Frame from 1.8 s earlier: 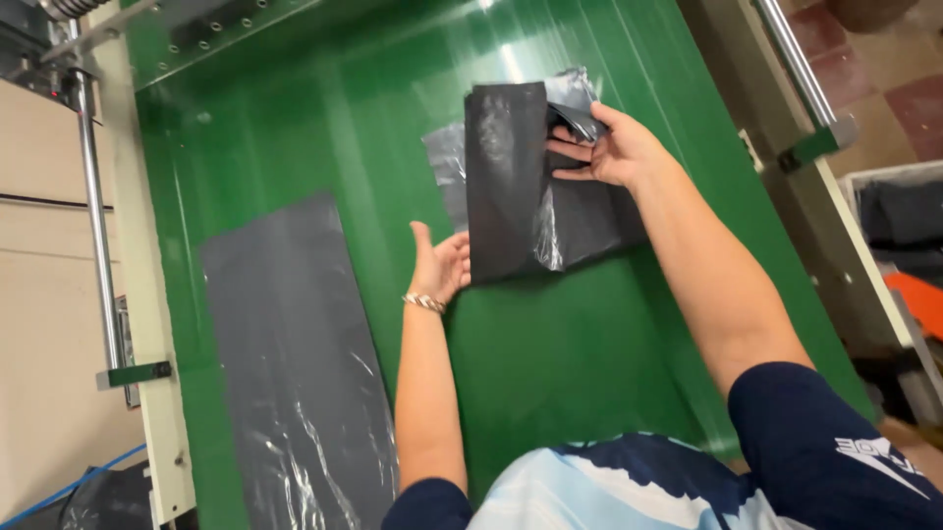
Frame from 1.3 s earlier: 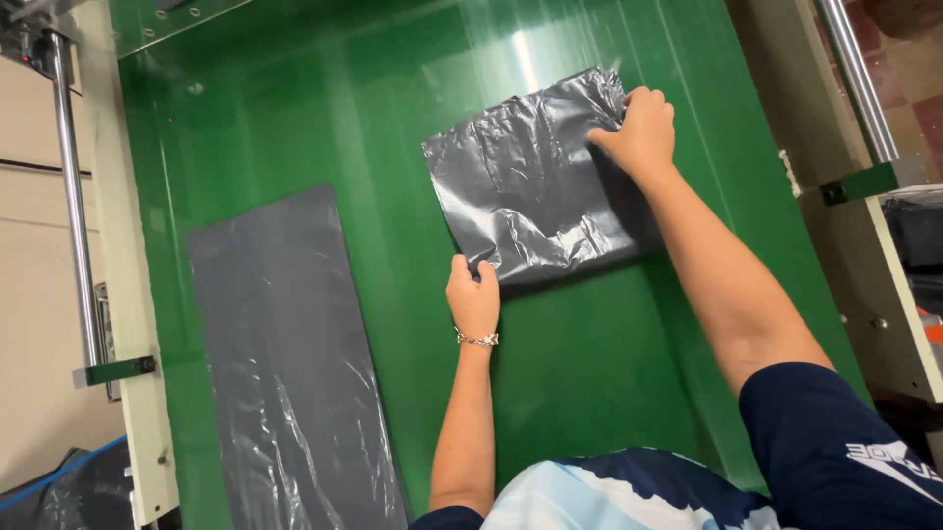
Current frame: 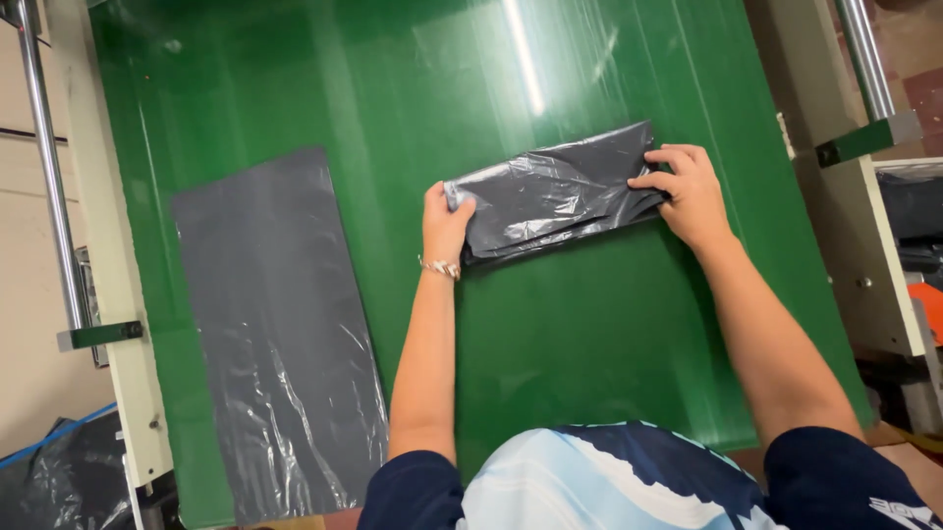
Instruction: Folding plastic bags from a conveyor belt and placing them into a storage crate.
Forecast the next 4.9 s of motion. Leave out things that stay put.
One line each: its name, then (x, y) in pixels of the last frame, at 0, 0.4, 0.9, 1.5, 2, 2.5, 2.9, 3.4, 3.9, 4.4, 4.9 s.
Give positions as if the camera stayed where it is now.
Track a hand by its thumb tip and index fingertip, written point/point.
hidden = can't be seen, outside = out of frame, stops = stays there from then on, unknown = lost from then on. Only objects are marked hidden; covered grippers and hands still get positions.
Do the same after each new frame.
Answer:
black plastic bag: (557, 194) (559, 194) (600, 263) (616, 255) stops
black plastic bag: (280, 336) (280, 336) (280, 336) (280, 336) (321, 358) (304, 360) (298, 287) (333, 231) (314, 237) (306, 279) (301, 284)
left hand: (475, 203)/(451, 182) (501, 259)/(494, 265) (540, 233)/(561, 266) (490, 414)/(449, 370) (378, 492)/(357, 464) (341, 496)/(318, 466) (156, 343)/(153, 335) (194, 205)/(193, 210) (156, 240)/(241, 229) (221, 321)/(185, 294) (253, 362)/(248, 367)
right hand: (662, 189)/(638, 182) (586, 263)/(556, 214) (612, 313)/(603, 310) (583, 362)/(580, 341) (379, 504)/(359, 467) (381, 447)/(358, 449) (326, 281)/(330, 274) (317, 166)/(321, 133) (299, 194)/(290, 184) (344, 298)/(326, 304) (307, 364)/(255, 337)

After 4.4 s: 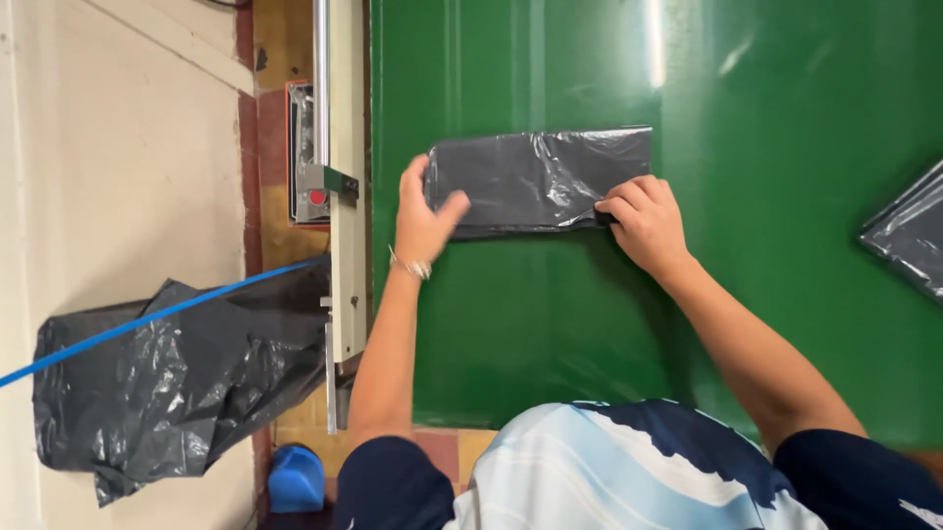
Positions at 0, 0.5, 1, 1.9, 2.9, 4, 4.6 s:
black plastic bag: (536, 183) (544, 184) (576, 222) (916, 235) outside outside outside
left hand: (466, 201)/(428, 162) (492, 255)/(485, 259) (527, 195)/(526, 209) (896, 226)/(870, 206) outside outside outside
right hand: (616, 207)/(603, 208) (556, 270)/(530, 224) (606, 260)/(595, 258) outside outside outside outside

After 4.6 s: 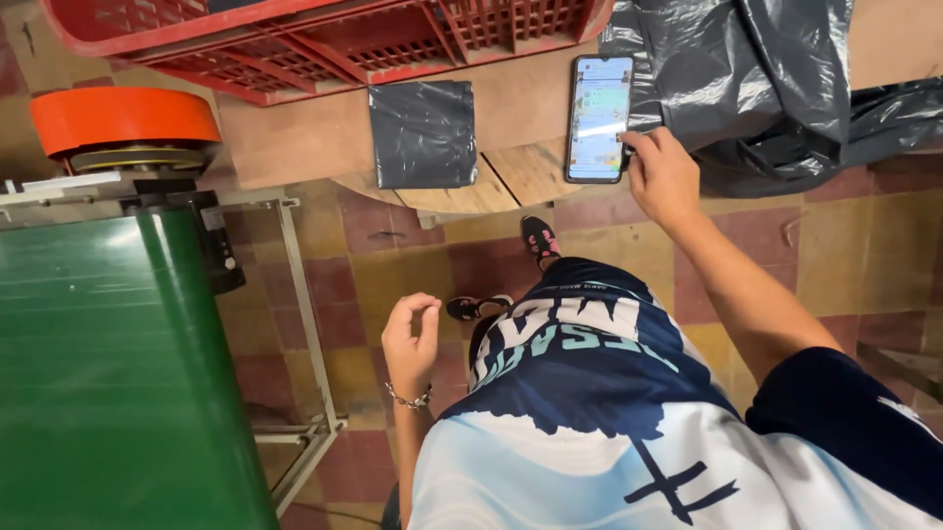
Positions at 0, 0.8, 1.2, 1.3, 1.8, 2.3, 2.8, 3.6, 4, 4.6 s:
black plastic bag: hidden hidden (88, 393) (88, 393) (88, 393) (84, 397) (29, 436) (98, 370) (128, 358) (125, 385)
left hand: (429, 305)/(434, 302) (413, 325)/(417, 322) (374, 356)/(377, 352) (356, 372)/(360, 370) (278, 444)/(250, 446) (235, 431)/(180, 447) (155, 494)/(146, 492) (60, 438)/(69, 441) (21, 443)/(30, 440) (157, 453)/(159, 438)
right hand: (636, 155)/(623, 137) (607, 178)/(607, 167) (508, 260)/(506, 255) (459, 284)/(459, 280) (221, 357)/(197, 346) (166, 312)/(164, 278) (92, 340)/(101, 340) outside (39, 338)/(25, 324) (99, 339)/(87, 353)

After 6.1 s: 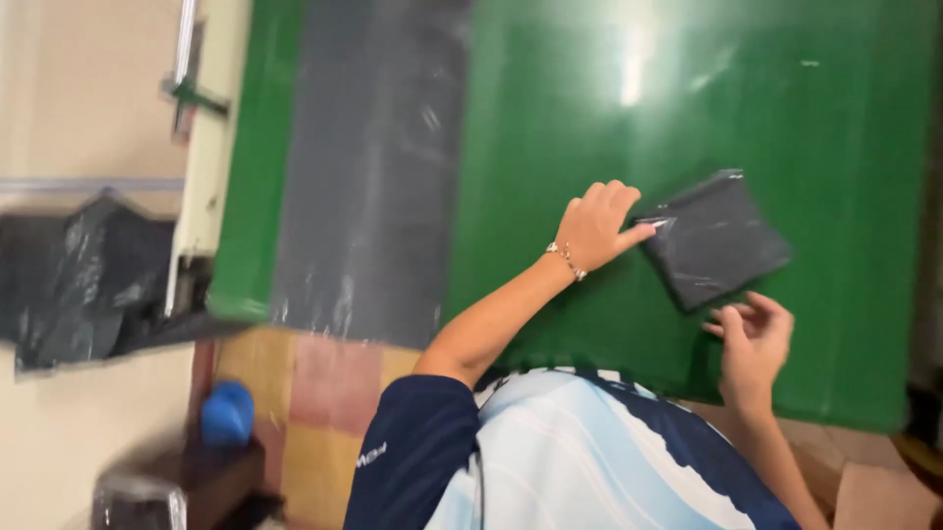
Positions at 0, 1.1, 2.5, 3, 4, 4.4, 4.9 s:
black plastic bag: (376, 162) (381, 150) (399, 127) (397, 140) (415, 170) (440, 165) (431, 166)
left hand: (650, 231)/(631, 202) (310, 273)/(315, 268) (271, 59)/(317, 81) (366, 107)/(354, 76) (361, 213)/(357, 211) (385, 146)/(375, 151) (398, 142)/(392, 138)
right hand: (727, 305)/(745, 294) (422, 265)/(413, 253) (433, 139)/(422, 135) (391, 100)/(388, 76) (362, 228)/(349, 210) (450, 192)/(449, 191) (453, 201)/(476, 191)

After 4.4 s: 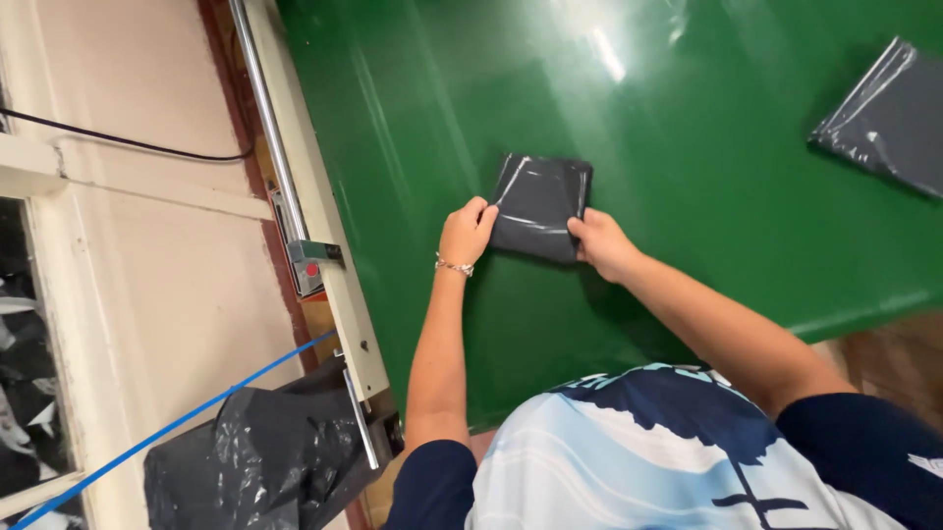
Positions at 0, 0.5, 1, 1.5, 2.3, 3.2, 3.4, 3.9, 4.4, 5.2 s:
black plastic bag: (539, 208) (567, 205) (927, 113) (886, 122) outside outside outside outside outside outside
left hand: (498, 210)/(488, 220) (542, 189)/(533, 188) (881, 80)/(865, 55) (853, 98)/(821, 81) outside outside outside outside outside outside
right hand: (569, 224)/(566, 224) (600, 223)/(608, 206) outside outside outside outside outside outside outside outside

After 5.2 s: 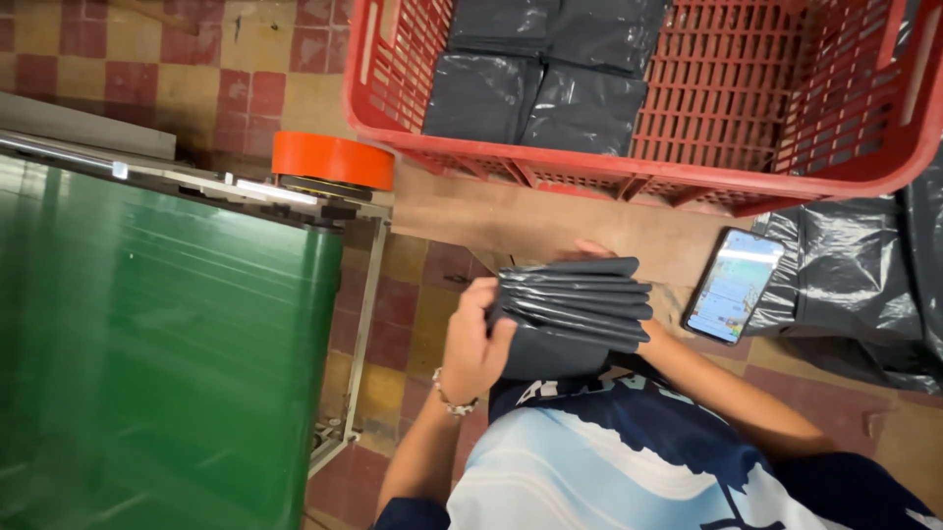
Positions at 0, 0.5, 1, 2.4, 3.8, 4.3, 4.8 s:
black plastic bag: (567, 317) (595, 62) outside (408, 43) hidden hidden hidden
black plastic bag: hidden hidden hidden (13, 369) (60, 443) (97, 370) (117, 346)
left hand: (509, 314)/(501, 295) (415, 223)/(398, 191) (381, 268)/(381, 255) (414, 359)/(413, 345) (235, 463)/(229, 462) (105, 391)/(110, 387) (110, 372)/(91, 381)
right hand: (617, 272)/(595, 239) (617, 31)/(645, 2) outside (472, 62)/(455, 44) (240, 327)/(242, 327) (104, 281)/(137, 279) (168, 283)/(147, 258)

